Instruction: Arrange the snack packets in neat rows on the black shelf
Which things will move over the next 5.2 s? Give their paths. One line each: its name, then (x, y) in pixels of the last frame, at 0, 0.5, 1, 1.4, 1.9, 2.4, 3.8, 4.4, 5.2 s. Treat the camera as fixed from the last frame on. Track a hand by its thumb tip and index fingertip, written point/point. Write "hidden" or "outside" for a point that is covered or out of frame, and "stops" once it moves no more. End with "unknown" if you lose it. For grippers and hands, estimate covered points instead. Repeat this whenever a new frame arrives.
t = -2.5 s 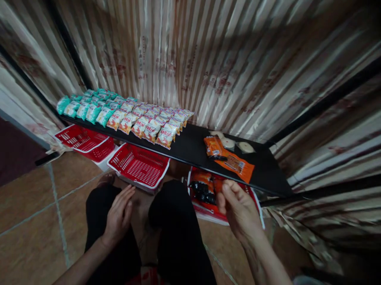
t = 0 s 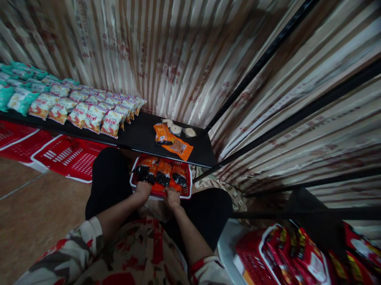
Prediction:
red plastic basket of orange snack packets: (161, 177) (157, 178) (158, 176) (160, 177) (160, 176) (163, 168) stops
small orange and black snack packet: (146, 169) (146, 169) (146, 169) (146, 169) (145, 166) (146, 166) (157, 167) (157, 165) (157, 160)
left hand: (148, 189)/(149, 190) (141, 189)/(142, 191) (141, 189)/(142, 191) (142, 190)/(142, 193) (146, 173)/(147, 167) (144, 173)/(145, 163) (148, 192)/(159, 184) (141, 176)/(150, 170) (142, 158)/(138, 150)
right hand: (166, 197)/(163, 194) (159, 196)/(156, 194) (156, 199)/(156, 195) (154, 199)/(156, 195) (155, 198)/(156, 197) (156, 194)/(156, 196) (174, 172)/(163, 172) (170, 173)/(168, 172) (161, 176)/(163, 173)

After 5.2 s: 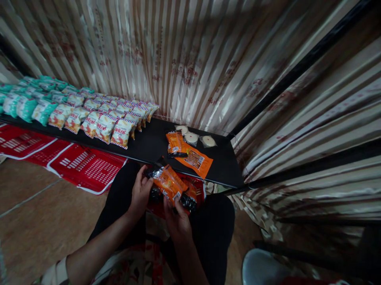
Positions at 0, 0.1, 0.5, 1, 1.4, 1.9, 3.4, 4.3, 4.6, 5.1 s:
small orange and black snack packet: (167, 180) (167, 180) (165, 180) (163, 183) (161, 187) (162, 186) (166, 184) (165, 191) (166, 199) (172, 197)
left hand: (150, 177)/(146, 166) (150, 174)/(146, 167) (154, 171)/(151, 171) (154, 169)/(153, 171) (155, 169)/(154, 171) (155, 166)/(155, 170) (159, 168)/(161, 171) (163, 172)/(165, 171) (166, 177)/(169, 176) (169, 177)/(172, 175)
right hand: (172, 199)/(175, 195) (172, 198)/(175, 195) (171, 199)/(174, 193) (168, 202)/(167, 192) (175, 196)/(167, 190) (172, 195)/(166, 190) (164, 206)/(165, 191) (178, 196)/(179, 186) (180, 193)/(177, 185) (182, 187)/(177, 184)

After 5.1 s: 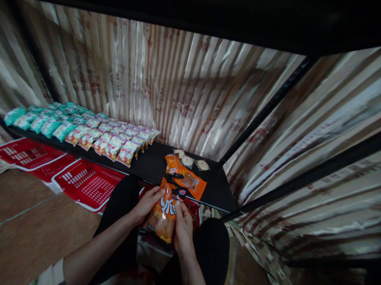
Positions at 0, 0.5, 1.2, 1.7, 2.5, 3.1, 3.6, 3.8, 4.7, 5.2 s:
small orange and black snack packet: (168, 211) (171, 176) (157, 148) (163, 147) (164, 140) (164, 139) (162, 138) stops
left hand: (167, 191)/(169, 191) (163, 180)/(163, 178) (156, 153)/(152, 152) (161, 150)/(158, 149) (162, 143)/(160, 145) (158, 146)/(155, 143) (156, 147)/(157, 144) (155, 146)/(157, 144) (156, 147)/(158, 144) (161, 149)/(164, 147)
right hand: (177, 201)/(173, 200) (177, 172)/(175, 175) (159, 150)/(158, 153) (164, 148)/(162, 149) (164, 145)/(164, 147) (164, 144)/(164, 146) (162, 143)/(164, 143) (162, 143)/(164, 143) (162, 144)/(164, 144) (168, 147)/(171, 143)

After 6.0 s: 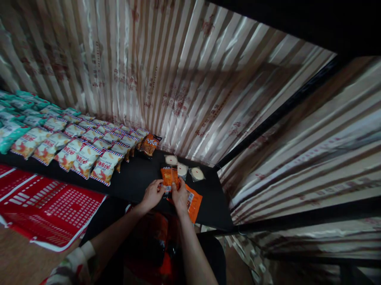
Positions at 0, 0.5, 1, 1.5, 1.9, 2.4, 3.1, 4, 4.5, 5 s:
small orange and black snack packet: (170, 179) (171, 188) (165, 197) (159, 199) (160, 203) (160, 206) (162, 216) (158, 206) (159, 200) (166, 195)
left hand: (163, 186)/(164, 182) (163, 193)/(162, 188) (166, 196)/(163, 195) (163, 195)/(160, 198) (162, 196)/(158, 199) (164, 201)/(160, 201) (168, 206)/(165, 203) (158, 183)/(156, 190) (161, 181)/(158, 189) (166, 209)/(162, 202)
right hand: (175, 183)/(178, 178) (177, 197)/(181, 189) (174, 205)/(178, 196) (167, 210)/(172, 199) (167, 215)/(172, 202) (173, 213)/(169, 206) (177, 205)/(175, 203) (172, 213)/(165, 208) (169, 215)/(166, 206) (174, 206)/(171, 201)

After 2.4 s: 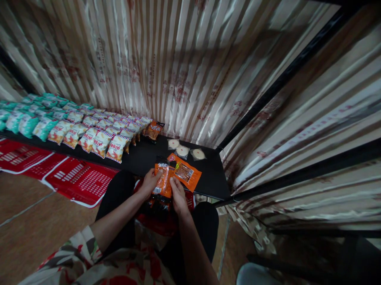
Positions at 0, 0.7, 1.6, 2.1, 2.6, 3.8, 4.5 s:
small orange and black snack packet: (164, 179) (165, 186) (162, 178) (163, 174) (169, 171) (167, 167) (156, 163)
left hand: (164, 170)/(162, 172) (166, 172)/(165, 172) (159, 158)/(158, 163) (161, 155)/(159, 162) (166, 177)/(163, 173) (156, 173)/(159, 167) (154, 170)/(152, 167)
right hand: (171, 179)/(170, 176) (175, 173)/(174, 173) (170, 177)/(165, 176) (167, 179)/(166, 175) (173, 174)/(171, 173) (166, 176)/(172, 169) (152, 179)/(158, 167)

